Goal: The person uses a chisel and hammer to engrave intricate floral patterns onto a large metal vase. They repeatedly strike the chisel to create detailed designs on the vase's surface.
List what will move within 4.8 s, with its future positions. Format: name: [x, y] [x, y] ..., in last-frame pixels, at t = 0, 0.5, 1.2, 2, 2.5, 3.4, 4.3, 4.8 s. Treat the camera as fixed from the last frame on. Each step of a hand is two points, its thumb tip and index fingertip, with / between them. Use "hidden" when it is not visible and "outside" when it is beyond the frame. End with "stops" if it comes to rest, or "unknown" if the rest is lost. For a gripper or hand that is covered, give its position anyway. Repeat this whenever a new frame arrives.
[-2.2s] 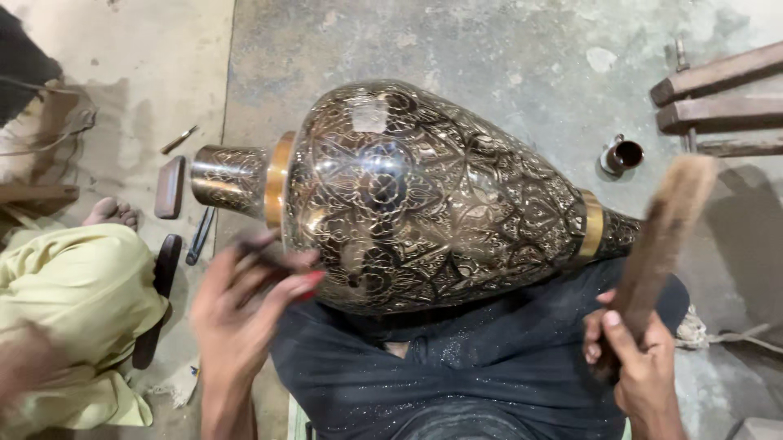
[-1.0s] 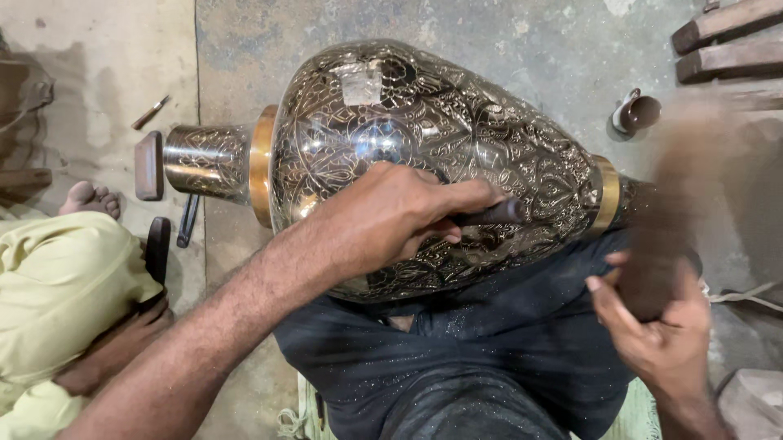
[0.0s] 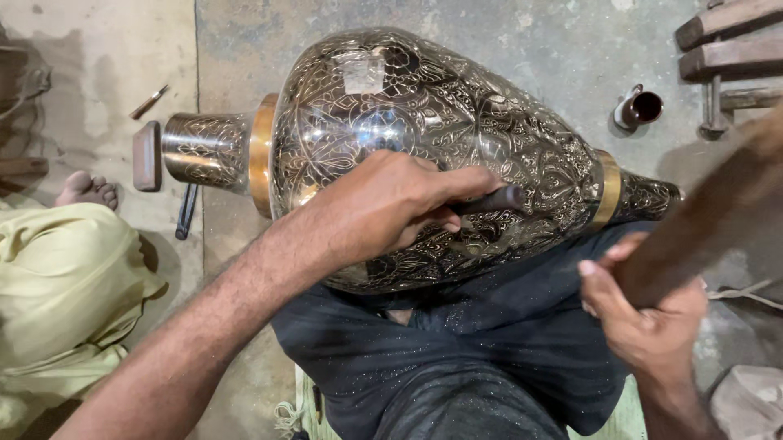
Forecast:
wooden mallet stick: [707, 214] [584, 218] [569, 211] [632, 213] [561, 211] [584, 208] [571, 202] [630, 188]
left hand: [442, 213]/[495, 180] [453, 215]/[491, 195] [450, 205]/[498, 185] [451, 217]/[487, 189] [448, 202]/[496, 187] [444, 211]/[493, 184] [438, 202]/[487, 177] [437, 200]/[480, 179]
right hand: [589, 266]/[612, 253] [573, 269]/[595, 256] [567, 270]/[587, 261] [567, 271]/[585, 277] [562, 279]/[582, 265] [563, 271]/[580, 259] [549, 267]/[566, 252] [573, 248]/[594, 252]

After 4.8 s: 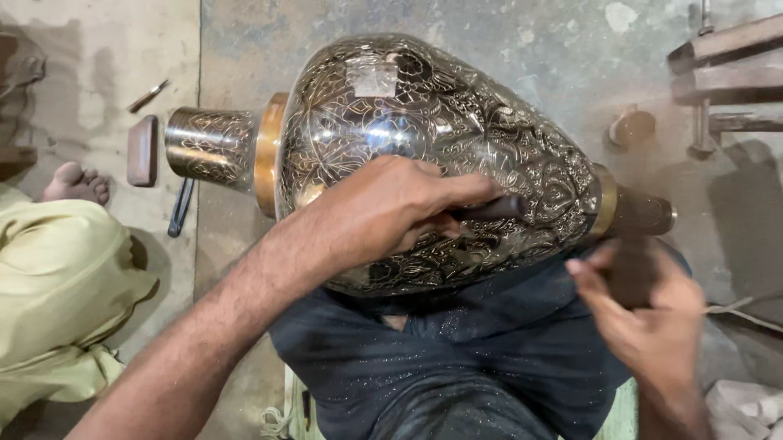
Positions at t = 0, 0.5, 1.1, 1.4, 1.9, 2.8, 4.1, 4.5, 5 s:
metal chisel: [489, 209] [486, 204] [482, 193] [471, 194] [384, 207] hidden hidden hidden [401, 192]
wooden mallet stick: [639, 208] [694, 194] [709, 219] [556, 201] [553, 176] [388, 178] [399, 165] [350, 259] [426, 135]
left hand: [452, 207]/[496, 189] [439, 210]/[489, 187] [462, 212]/[494, 171] [446, 208]/[478, 182] [407, 207]/[380, 180] [409, 221]/[398, 216] [405, 224]/[387, 215] [396, 214]/[387, 207] [416, 200]/[415, 186]
right hand: [579, 262]/[600, 268] [598, 253]/[617, 250] [592, 252]/[611, 246] [577, 266]/[599, 237] [621, 237]/[626, 203] [599, 203]/[586, 159] [648, 184]/[658, 143] [608, 210]/[588, 169] [611, 183]/[616, 138]

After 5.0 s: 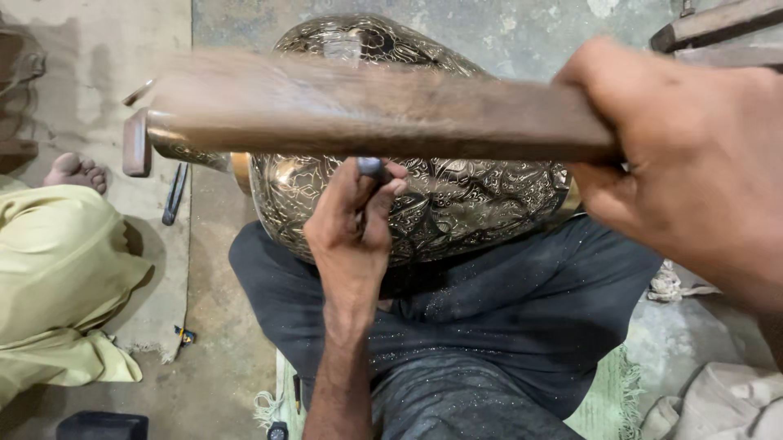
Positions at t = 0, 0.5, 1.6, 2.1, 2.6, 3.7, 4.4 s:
large engraved metal vase: [398, 149] [398, 149] [406, 161] [420, 159] [423, 169] [419, 160] [419, 160]
metal chisel: [373, 170] [191, 271] hidden hidden hidden [362, 105] [472, 160]
wooden mallet stick: [391, 112] [525, 308] [494, 359] [494, 359] [494, 359] [536, 350] [578, 211]
left hand: [389, 178]/[385, 163] [215, 269]/[195, 267] [123, 149]/[174, 122] [160, 128]/[181, 105] [161, 128]/[198, 107] [371, 142]/[363, 80] [451, 180]/[482, 152]
right hand: [564, 146]/[563, 100] [590, 345]/[564, 304] [666, 162]/[645, 186] [666, 161]/[657, 180] [699, 163]/[663, 163] [554, 382]/[556, 357] [580, 291]/[587, 261]

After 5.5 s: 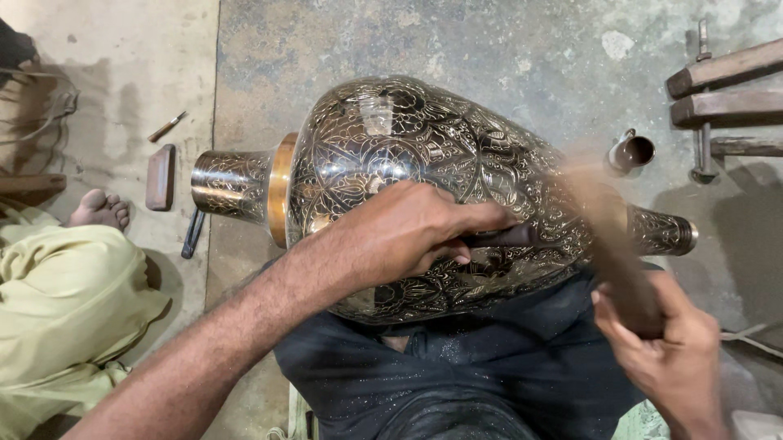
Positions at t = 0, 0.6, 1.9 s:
wooden mallet stick: [614, 244] [570, 264] [593, 246]
left hand: [471, 251]/[508, 221] [465, 242]/[501, 220] [460, 259]/[492, 226]
right hand: [594, 313]/[602, 293] [587, 319]/[607, 300] [578, 301]/[596, 287]

